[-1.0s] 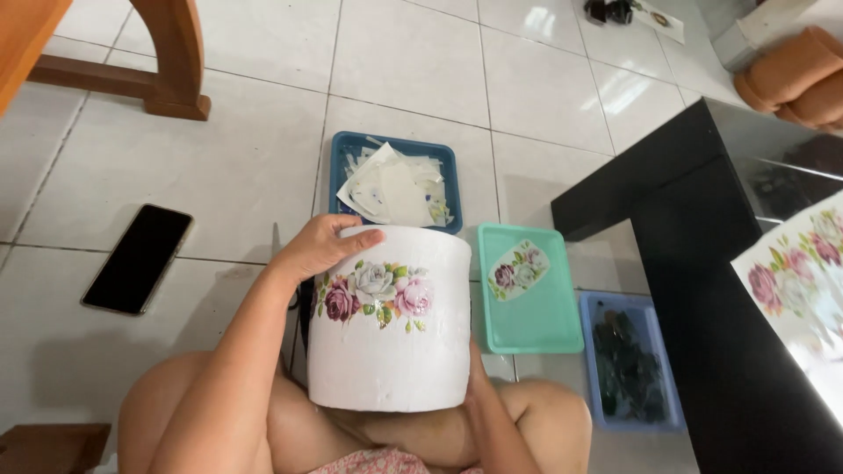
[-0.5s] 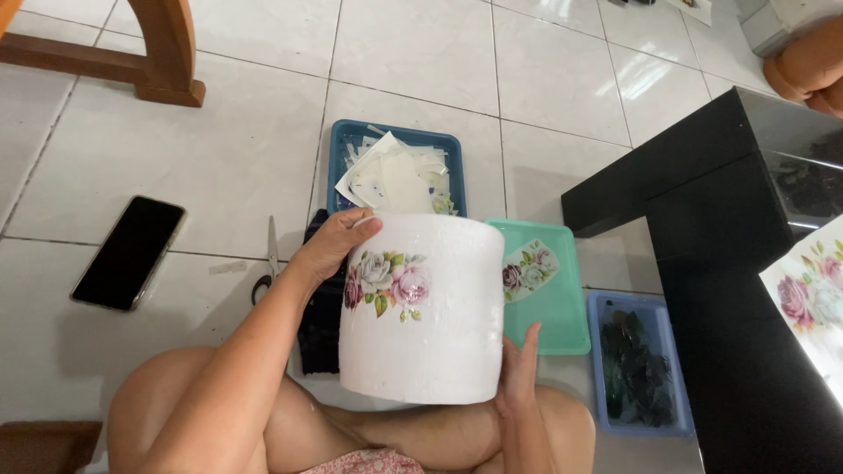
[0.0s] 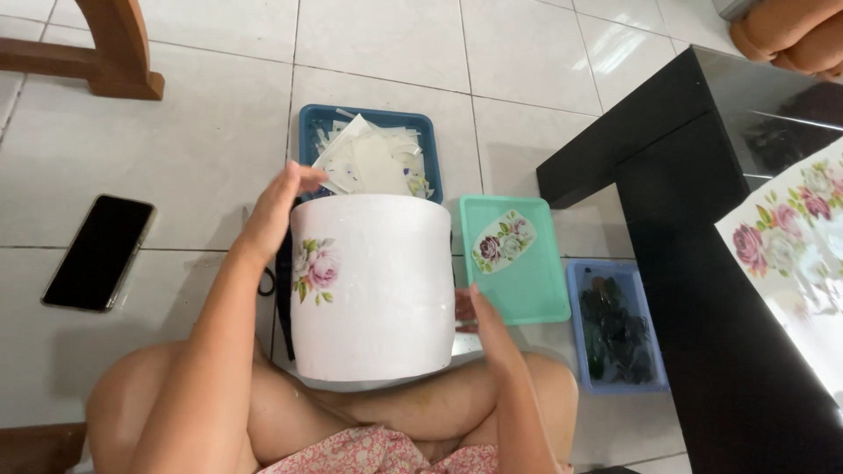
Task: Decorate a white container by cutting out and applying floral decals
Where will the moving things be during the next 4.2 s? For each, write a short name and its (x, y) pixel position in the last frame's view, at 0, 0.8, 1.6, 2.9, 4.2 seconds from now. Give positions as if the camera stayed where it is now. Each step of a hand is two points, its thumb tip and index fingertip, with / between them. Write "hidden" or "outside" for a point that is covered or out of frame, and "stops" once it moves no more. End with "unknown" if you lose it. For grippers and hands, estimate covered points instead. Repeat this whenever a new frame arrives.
white container with floral decal: (373, 287) (350, 290) (336, 286) (366, 285) (368, 282)
cut-out rose decal: (502, 241) (502, 241) (502, 241) (506, 243) (503, 282)
left hand: (293, 164)/(326, 175) (416, 296)/(413, 255) (384, 297)/(389, 225) (396, 234)/(404, 208) (363, 226)/(387, 209)
right hand: (474, 281)/(450, 291) (511, 210)/(514, 229) (397, 173)/(394, 224) (488, 261)/(498, 244) (513, 274)/(526, 265)

